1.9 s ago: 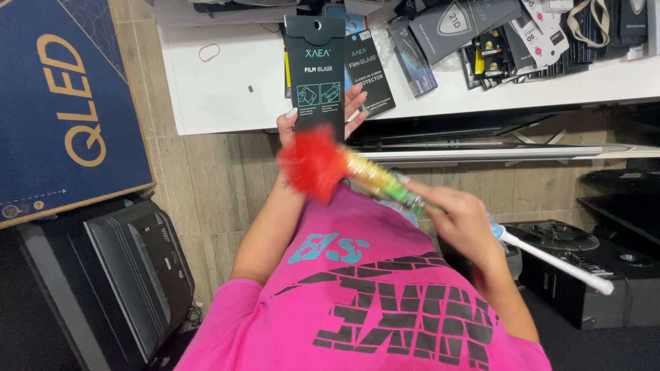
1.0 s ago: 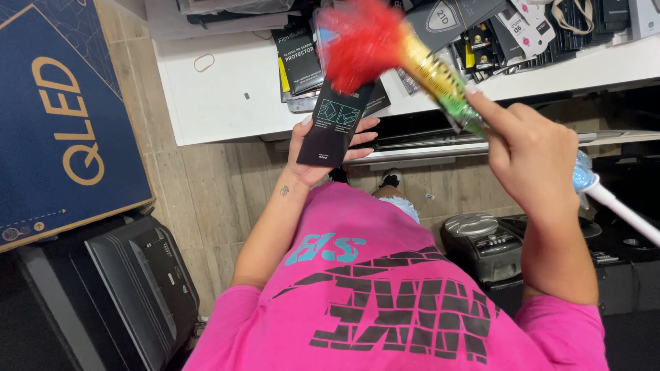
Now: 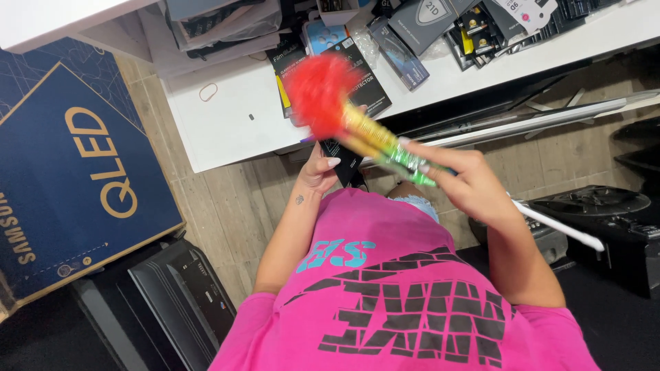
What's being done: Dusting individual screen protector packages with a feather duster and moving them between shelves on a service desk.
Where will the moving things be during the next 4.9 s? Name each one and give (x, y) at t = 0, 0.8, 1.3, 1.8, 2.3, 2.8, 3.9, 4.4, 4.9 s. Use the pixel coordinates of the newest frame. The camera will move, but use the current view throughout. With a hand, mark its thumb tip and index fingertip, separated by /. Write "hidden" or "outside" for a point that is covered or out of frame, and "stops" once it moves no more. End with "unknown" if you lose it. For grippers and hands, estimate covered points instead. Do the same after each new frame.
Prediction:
red feather duster with white handle: (409, 164) (404, 172) (412, 173) (439, 161) (526, 152) (634, 162) outside outside outside
black XAEA screen protector package: (342, 155) (327, 108) (348, 162) (350, 63) (394, 59) (494, 61) (539, 89) (561, 102) (575, 117)
left hand: (342, 165)/(352, 107) (339, 161)/(349, 118) (327, 149)/(353, 97) (359, 157)/(371, 114) (411, 131)/(416, 105) (486, 97)/(519, 60) (521, 84)/(563, 71) (555, 88)/(568, 55) (576, 114)/(579, 72)
right hand: (424, 168)/(405, 146) (423, 176)/(401, 157) (432, 178)/(412, 155) (470, 177)/(445, 150) (563, 168)/(531, 137) outside/(632, 145) outside outside outside

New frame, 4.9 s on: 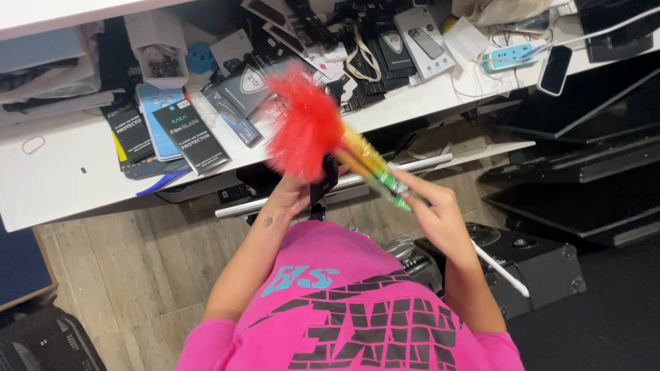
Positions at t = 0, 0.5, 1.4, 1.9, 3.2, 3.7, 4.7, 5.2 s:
red feather duster with white handle: (390, 184) (414, 186) (390, 195) (384, 169) (383, 202) (392, 222) (394, 235) (395, 218)
black XAEA screen protector package: (325, 177) (341, 162) (307, 134) (312, 172) (298, 134) (332, 145) (328, 108) (321, 105)
left hand: (318, 175)/(327, 141) (352, 189)/(337, 129) (284, 149)/(298, 139) (286, 165)/(297, 160) (273, 154)/(289, 143) (307, 145)/(321, 144) (327, 109)/(321, 99) (316, 111)/(310, 99)
right hand: (403, 193)/(391, 170) (420, 188)/(418, 162) (407, 198)/(388, 184) (406, 178)/(382, 157) (402, 202)/(380, 189) (406, 226)/(386, 209) (403, 238)/(387, 218) (403, 224)/(389, 201)

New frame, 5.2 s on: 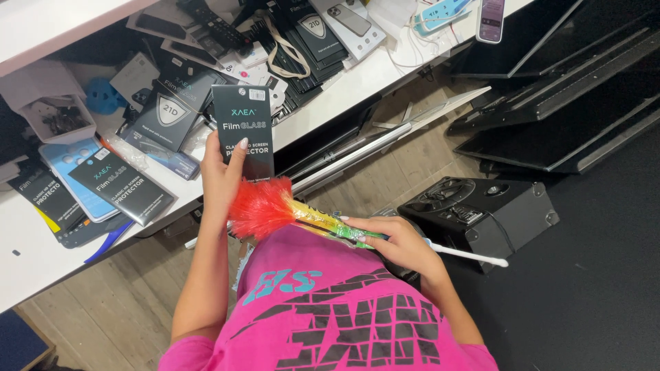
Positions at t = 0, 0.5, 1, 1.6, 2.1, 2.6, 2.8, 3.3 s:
red feather duster with white handle: (351, 233) (355, 201) (352, 210) (352, 237) (365, 200) (345, 216) (350, 216) (327, 218)
black XAEA screen protector package: (244, 132) (282, 187) (257, 156) (262, 145) (210, 107) hidden hidden hidden
left hand: (240, 140)/(231, 127) (272, 164)/(277, 151) (241, 155)/(252, 142) (234, 157)/(251, 149) (185, 121)/(199, 111) outside outside (111, 52)/(143, 56)
right hand: (360, 236)/(341, 218) (370, 207)/(353, 189) (371, 220)/(351, 198) (370, 237)/(342, 221) (378, 209)/(367, 192) (358, 221)/(344, 206) (360, 220)/(347, 206) (341, 222)/(328, 211)

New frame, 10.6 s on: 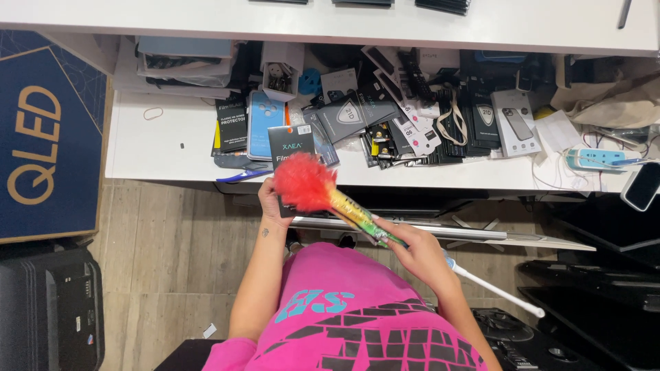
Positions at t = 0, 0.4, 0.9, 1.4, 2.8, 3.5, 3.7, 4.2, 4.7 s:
red feather duster with white handle: (378, 232) (393, 232) (430, 211) (431, 223) (417, 215) (426, 221) (453, 221) (484, 272) (476, 300)
black XAEA screen protector package: (293, 155) (312, 184) (320, 203) (318, 216) (322, 225) (335, 228) (354, 217) (390, 233) (432, 206)
left hand: (285, 182)/(295, 168) (292, 172)/(315, 167) (299, 178)/(339, 188) (301, 188)/(340, 196) (306, 176)/(351, 190) (320, 182)/(357, 192) (344, 178)/(381, 199) (415, 183)/(435, 215) (410, 190)/(424, 210)
right hand: (386, 239)/(375, 218) (412, 246)/(396, 227) (448, 230)/(424, 210) (458, 239)/(430, 220) (444, 225)/(412, 207) (448, 237)/(418, 219) (468, 246)/(442, 220) (505, 297)/(488, 266) (501, 316)/(481, 286)

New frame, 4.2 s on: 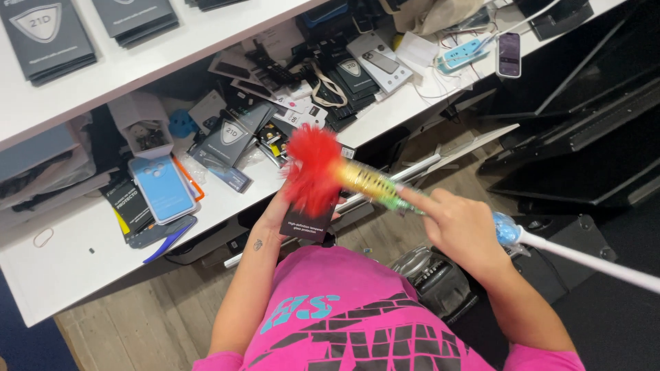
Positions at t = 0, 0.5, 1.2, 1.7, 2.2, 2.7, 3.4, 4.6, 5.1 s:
red feather duster with white handle: (400, 200) (410, 226) (401, 220) (404, 216) (390, 219) (370, 213) (388, 218) (381, 228) (370, 228)
black XAEA screen protector package: (308, 214) (338, 169) (342, 175) (322, 185) (315, 167) (278, 151) (283, 147) (257, 151) (245, 157)
left hand: (300, 160)/(338, 176) (310, 166)/(335, 177) (317, 163)/(348, 178) (311, 161)/(340, 176) (297, 157)/(333, 168) (267, 149)/(298, 147) (270, 139)/(294, 128) (248, 157)/(269, 139) (230, 163)/(263, 142)
right hand: (427, 211)/(400, 193) (436, 228)/(408, 213) (428, 227)/(399, 211) (432, 226)/(405, 209) (421, 233)/(393, 217) (400, 229)/(372, 212) (408, 236)/(388, 214) (398, 235)/(375, 217) (394, 236)/(370, 218)

